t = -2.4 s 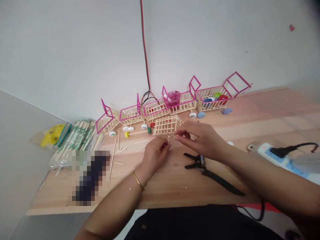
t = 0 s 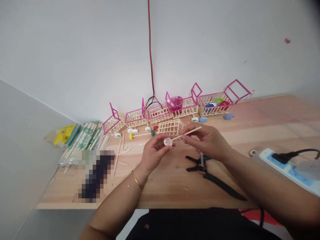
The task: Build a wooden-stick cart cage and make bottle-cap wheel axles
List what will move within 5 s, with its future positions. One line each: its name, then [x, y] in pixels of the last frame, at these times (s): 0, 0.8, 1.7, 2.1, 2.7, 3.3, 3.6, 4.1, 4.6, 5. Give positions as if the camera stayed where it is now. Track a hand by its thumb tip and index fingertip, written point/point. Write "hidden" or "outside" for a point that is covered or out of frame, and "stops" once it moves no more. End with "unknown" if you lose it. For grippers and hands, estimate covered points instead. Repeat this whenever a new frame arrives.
left hand: [172, 147]/[168, 138] [165, 141]/[166, 133] [166, 142]/[168, 134] [167, 143]/[168, 134] stops

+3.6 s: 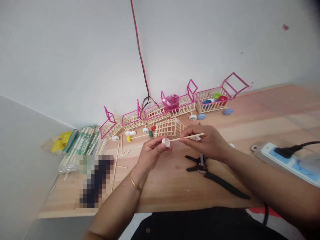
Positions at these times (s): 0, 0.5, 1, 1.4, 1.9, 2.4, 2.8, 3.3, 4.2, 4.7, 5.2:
left hand: [165, 146]/[166, 136] [165, 145]/[166, 136] [165, 146]/[166, 136] [166, 146]/[166, 137] [166, 146]/[166, 137] [166, 146]/[167, 137] [168, 147]/[169, 139] [171, 149]/[170, 140] [172, 151]/[171, 142] stops

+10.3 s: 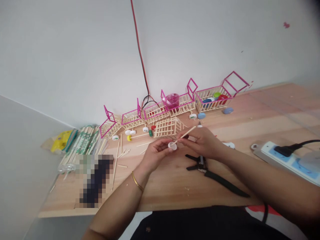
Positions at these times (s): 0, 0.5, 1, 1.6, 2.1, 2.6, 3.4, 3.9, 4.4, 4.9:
wooden stick axle with white bottle-cap wheel: [176, 142] [176, 141] [184, 130] [176, 142] [177, 144] [177, 144] [177, 144] [176, 144] [176, 143] [177, 147]
left hand: [174, 151]/[172, 142] [175, 154]/[173, 139] [172, 150]/[172, 146] [176, 153]/[175, 141] stops
right hand: [180, 140]/[178, 140] [180, 138]/[179, 139] [185, 122]/[190, 130] [179, 142]/[180, 143] [178, 142]/[179, 144] [177, 142]/[181, 146] [176, 143]/[180, 145] [178, 142]/[177, 140] [180, 139]/[181, 140] [177, 145]/[179, 148]

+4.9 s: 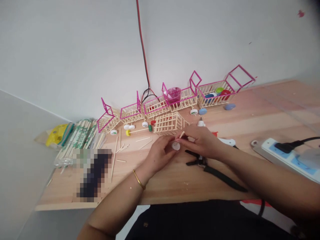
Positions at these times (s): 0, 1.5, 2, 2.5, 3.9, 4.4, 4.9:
left hand: [177, 151]/[177, 138] [177, 150]/[178, 145] [178, 151]/[177, 145] [178, 150]/[177, 145] [177, 151]/[177, 145] [177, 151]/[178, 143] [178, 151]/[179, 141]

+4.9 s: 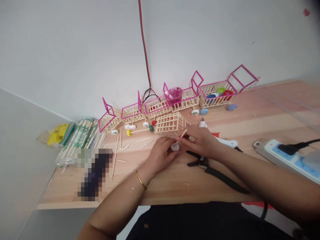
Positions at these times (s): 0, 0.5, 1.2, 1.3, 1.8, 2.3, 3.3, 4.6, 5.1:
wooden stick axle with white bottle-cap wheel: [177, 143] [177, 144] [177, 144] [177, 144] [177, 145] [176, 145] [177, 136] [178, 144] [174, 143]
left hand: [179, 152]/[180, 142] [178, 151]/[179, 144] [177, 150]/[176, 146] [177, 150]/[176, 146] [177, 150]/[175, 146] [177, 150]/[175, 147] [176, 146]/[174, 135] [175, 144]/[177, 140] [175, 145]/[176, 144]
right hand: [178, 139]/[180, 142] [177, 140]/[181, 143] [177, 141]/[180, 143] [176, 142]/[180, 144] [175, 143]/[180, 145] [175, 144]/[180, 145] [183, 130]/[184, 133] [178, 141]/[183, 143] [176, 151]/[173, 142]

